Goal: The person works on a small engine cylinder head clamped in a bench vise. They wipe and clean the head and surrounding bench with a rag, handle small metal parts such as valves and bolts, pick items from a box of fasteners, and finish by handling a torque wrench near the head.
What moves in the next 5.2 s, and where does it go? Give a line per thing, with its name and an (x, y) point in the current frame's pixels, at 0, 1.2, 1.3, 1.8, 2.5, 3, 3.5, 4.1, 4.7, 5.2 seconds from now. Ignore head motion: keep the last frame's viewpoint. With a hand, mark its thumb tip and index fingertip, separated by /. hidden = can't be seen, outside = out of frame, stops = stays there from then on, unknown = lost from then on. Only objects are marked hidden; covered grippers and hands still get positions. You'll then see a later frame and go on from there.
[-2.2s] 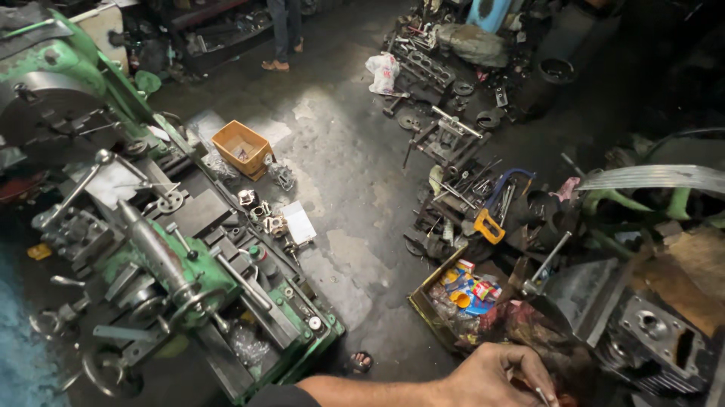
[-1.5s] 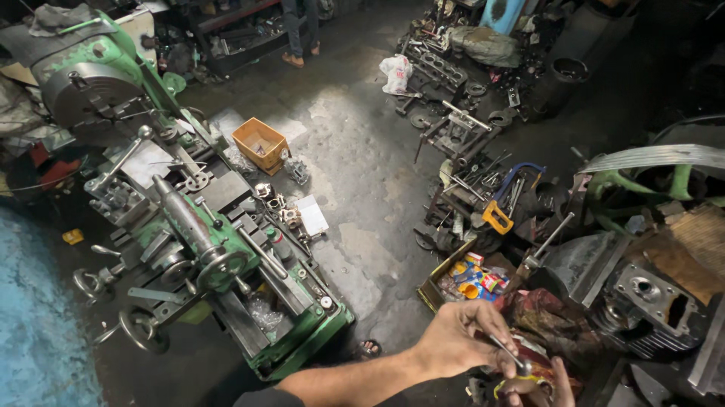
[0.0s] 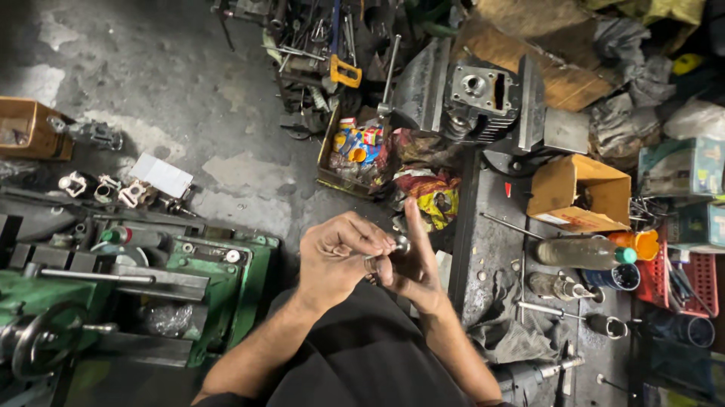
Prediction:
small steel engine valve: (391, 248) (386, 244) (387, 245) (386, 262) (358, 251) (362, 256) (366, 254) (369, 253) (370, 254) (379, 262)
left hand: (384, 257)/(369, 252) (383, 241)/(379, 249) (382, 242)/(378, 249) (383, 263)/(376, 259) (345, 253)/(339, 262) (354, 257)/(350, 259) (360, 256)/(355, 255) (367, 264)/(345, 247) (365, 265)/(349, 247) (368, 262)/(364, 258)
right hand: (388, 282)/(411, 206) (396, 244)/(411, 200) (394, 244)/(409, 201) (454, 222)/(428, 186) (390, 251)/(379, 224) (382, 264)/(374, 244) (386, 262)/(381, 242) (391, 266)/(386, 243) (392, 268)/(387, 243) (395, 272)/(390, 243)

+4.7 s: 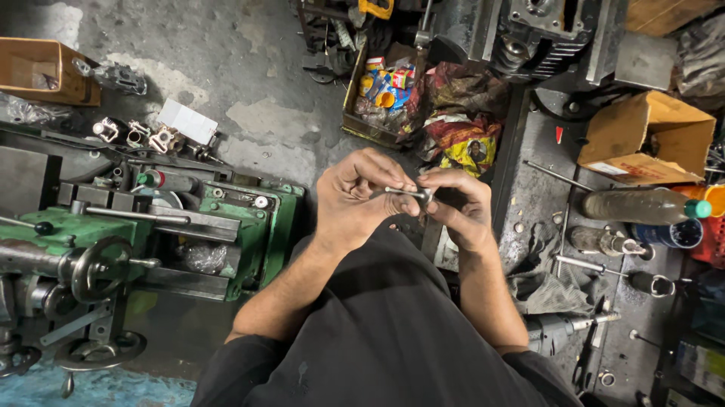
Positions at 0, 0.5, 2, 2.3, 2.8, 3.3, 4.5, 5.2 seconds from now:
small steel engine valve: (410, 193) (419, 202) (423, 195) (429, 187) (486, 180) outside (529, 18) (527, 17)
left hand: (408, 203)/(391, 184) (411, 200)/(406, 197) (417, 193)/(415, 193) (427, 215)/(427, 219) (455, 219)/(458, 225) (401, 92)/(397, 70) outside/(494, 28) (473, 45)/(468, 55)
right hand: (431, 210)/(427, 184) (433, 215)/(430, 184) (438, 211)/(435, 182) (455, 179)/(458, 166) (492, 178)/(512, 169) (553, 3)/(570, 2) (519, 30)/(527, 23) (506, 28)/(520, 15)

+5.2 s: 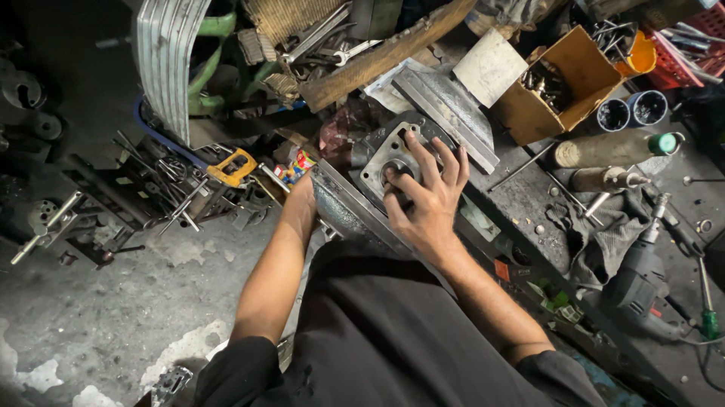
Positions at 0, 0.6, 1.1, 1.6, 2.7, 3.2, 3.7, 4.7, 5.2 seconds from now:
small steel engine valve: (395, 172) (394, 174) hidden hidden (500, 178) (529, 180) (554, 182) hidden hidden
left hand: (349, 153)/(353, 159) (354, 153)/(363, 155) (350, 153)/(359, 153) (350, 159)/(359, 156) (358, 166)/(367, 161) (350, 204)/(357, 201) (340, 230)/(345, 228) (319, 161)/(315, 165) (273, 203)/(270, 155)
right hand: (393, 193)/(391, 180) (399, 188)/(400, 169) (539, 179)/(554, 145) unknown

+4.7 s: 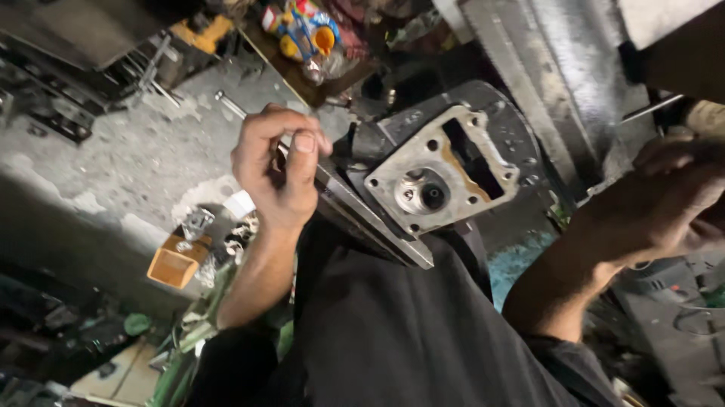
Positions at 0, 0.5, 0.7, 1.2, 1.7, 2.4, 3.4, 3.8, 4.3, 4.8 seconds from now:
left hand: (299, 134)/(296, 121) (226, 220)/(215, 116) (232, 248)/(221, 121) (332, 125)/(278, 97) (302, 115)/(290, 99) (278, 93)/(251, 80) (337, 83)/(331, 72) (356, 72)/(358, 74) (366, 114)/(336, 92) (334, 109)/(297, 83)
right hand: (715, 172)/(674, 166) (720, 136)/(687, 131) outside/(709, 127) (675, 92)/(655, 82) (655, 151)/(663, 131) (489, 196)/(505, 188) (424, 202)/(424, 193) (415, 202)/(412, 183) (408, 194)/(402, 180) (595, 158)/(610, 141)

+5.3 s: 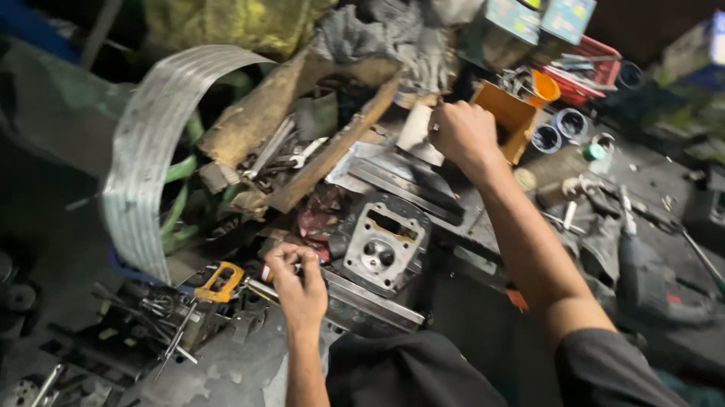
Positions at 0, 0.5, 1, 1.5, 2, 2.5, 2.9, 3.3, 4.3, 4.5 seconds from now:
steel T-handle wrench: (570, 213) (570, 213) (568, 205) (625, 210) (667, 219) (444, 285) (405, 258) (413, 263) (415, 270) (394, 267)
left hand: (310, 253)/(296, 247) (291, 256)/(283, 252) (307, 266)/(281, 256) (334, 398)/(309, 400) (395, 386)/(379, 382) (302, 363)/(289, 353) (283, 309)/(277, 302) (325, 266)/(317, 260) (324, 261)/(318, 257) (369, 274)/(365, 273)
right hand: (434, 138)/(433, 133) (506, 221)/(510, 212) (550, 225)/(557, 210) (645, 213)/(653, 206) (665, 256)/(670, 243) (437, 291)/(432, 276) (445, 277)/(408, 263) (452, 265)/(433, 267) (485, 277)/(460, 284) (510, 237)/(496, 228)

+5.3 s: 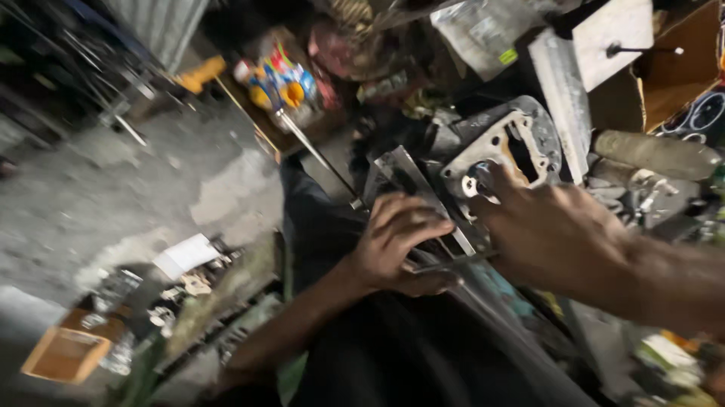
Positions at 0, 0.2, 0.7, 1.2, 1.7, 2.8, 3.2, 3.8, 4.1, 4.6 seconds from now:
steel T-handle wrench: (485, 220) (492, 235) (525, 207) (490, 223) (525, 222) (509, 247) (523, 215) (487, 230) (506, 239) (529, 224)
left hand: (462, 278)/(456, 224) (522, 230)/(536, 175) (699, 177)/(722, 121) (457, 287)/(441, 264) (649, 179)/(638, 134) (492, 268)/(510, 193) (680, 195)/(659, 148) (463, 304)/(464, 248) (549, 243)/(567, 162) (607, 185)/(579, 173)
right hand: (508, 247)/(493, 211) (504, 240)/(500, 234) (595, 227)/(560, 189) (506, 225)/(490, 193) (527, 208)/(513, 212) (506, 247)/(499, 209) (581, 222)/(549, 188) (496, 240)/(471, 190) (499, 244)/(492, 224) (617, 238)/(613, 213)

